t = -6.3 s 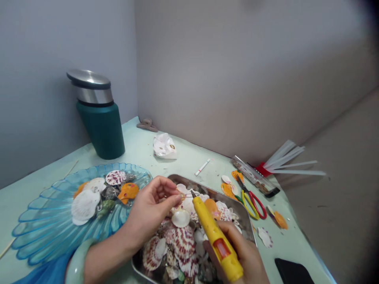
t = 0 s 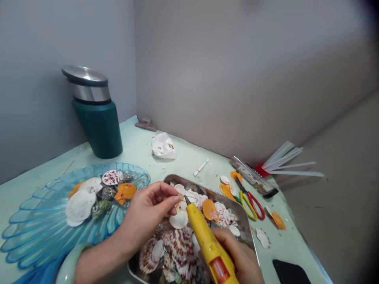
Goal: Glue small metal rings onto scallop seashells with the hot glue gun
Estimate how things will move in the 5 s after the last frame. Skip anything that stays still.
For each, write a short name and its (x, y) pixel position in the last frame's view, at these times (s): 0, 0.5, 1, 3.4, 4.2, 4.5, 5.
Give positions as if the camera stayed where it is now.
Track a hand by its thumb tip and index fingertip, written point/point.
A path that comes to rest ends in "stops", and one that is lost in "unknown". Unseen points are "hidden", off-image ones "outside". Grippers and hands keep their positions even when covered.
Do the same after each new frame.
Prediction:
yellow hot glue gun: (210, 245) (213, 241) hidden hidden (215, 242) (216, 243) (220, 241)
left hand: (182, 196)/(177, 197) (179, 195)/(177, 194) (170, 196)/(176, 201) (179, 194)/(175, 194) (185, 199)/(185, 220) (184, 201)/(182, 225) (183, 200)/(179, 225)

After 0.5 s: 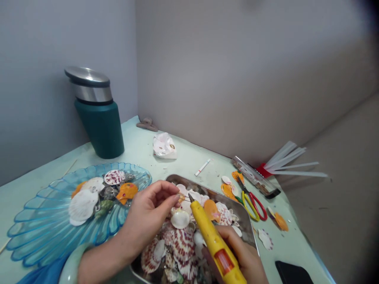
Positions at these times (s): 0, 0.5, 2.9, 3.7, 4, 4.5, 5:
left hand: (180, 195)/(178, 194) (171, 196)/(177, 201) (180, 194)/(176, 194) (187, 199)/(187, 220) (185, 201)/(183, 225) (184, 200)/(180, 225) (185, 202)/(180, 225)

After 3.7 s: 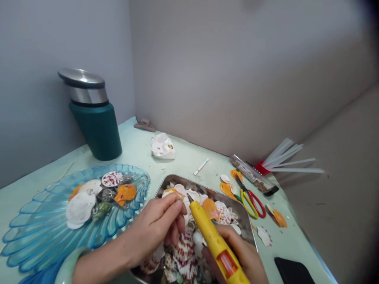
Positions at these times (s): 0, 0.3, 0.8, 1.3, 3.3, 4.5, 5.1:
yellow hot glue gun: (216, 241) (216, 243) (220, 240) (216, 243) (224, 244) hidden (214, 252)
small gold metal clip: (184, 199) (184, 200) (183, 201) (184, 198) (182, 198) (177, 186) (196, 209)
white scallop shell: (186, 219) (186, 219) (186, 219) (186, 219) (186, 219) (171, 220) (204, 220)
left hand: (185, 199)/(185, 220) (183, 201)/(182, 225) (182, 200)/(178, 225) (183, 202)/(179, 225) (177, 204)/(169, 222) (174, 194)/(169, 218) (193, 214)/(179, 245)
right hand: (208, 251)/(206, 241) (208, 253)/(206, 244) (211, 248)/(208, 242) (207, 252)/(206, 244) (209, 252)/(210, 249) (177, 221)/(181, 211) (213, 214)/(210, 220)

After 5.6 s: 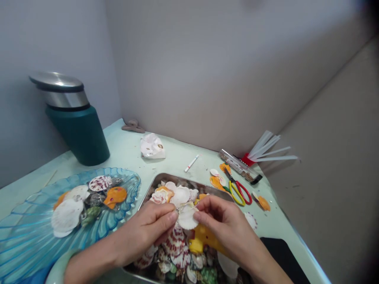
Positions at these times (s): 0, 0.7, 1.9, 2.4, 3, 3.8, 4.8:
white scallop shell: (188, 217) (187, 219) (185, 222) (184, 216) (179, 216) (181, 220) (180, 221)
left hand: (180, 214)/(162, 239) (180, 212)/(161, 238) (178, 215)/(156, 239) (178, 205)/(161, 230) (181, 211)/(170, 238) (182, 211)/(170, 244) (181, 212)/(167, 243)
right hand: (197, 213)/(198, 216) (196, 217)/(198, 218) (195, 217)/(199, 219) (193, 213)/(198, 216) (187, 215)/(193, 214) (190, 211)/(198, 223) (191, 211)/(197, 224)

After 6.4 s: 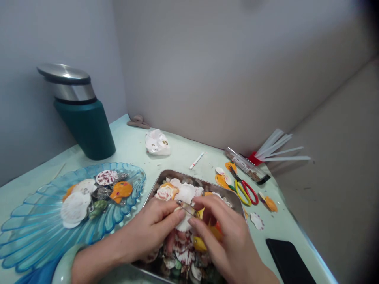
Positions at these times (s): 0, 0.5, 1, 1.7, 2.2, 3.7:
yellow hot glue gun: (205, 235) (206, 228) (204, 219) (194, 229) stops
small gold metal clip: (187, 208) (179, 191) (179, 194) (181, 199) (181, 201) (186, 207)
white scallop shell: (184, 220) (178, 201) (179, 205) (182, 214) (184, 217) (185, 219)
left hand: (188, 212)/(180, 237) (179, 195)/(176, 217) (183, 198)/(179, 220) (184, 203)/(182, 230) (186, 207)/(176, 237) (185, 209)/(180, 237)
right hand: (197, 219)/(193, 205) (223, 242)/(222, 232) (217, 227)/(219, 229) (189, 205)/(179, 198) (193, 209)/(183, 205) (194, 201)/(187, 206)

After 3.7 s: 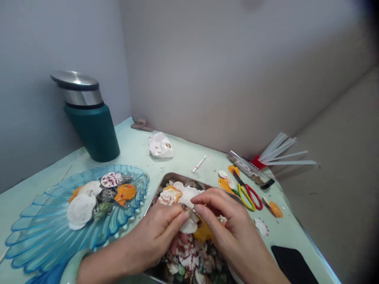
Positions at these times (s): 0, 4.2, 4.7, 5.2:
small gold metal clip: (190, 211) (181, 200) (180, 198) (176, 203)
white scallop shell: (189, 223) (185, 222) (187, 216) (181, 222)
right hand: (199, 205)/(191, 210) (193, 213)/(186, 206) (196, 211)/(184, 200) (194, 211)/(182, 205)

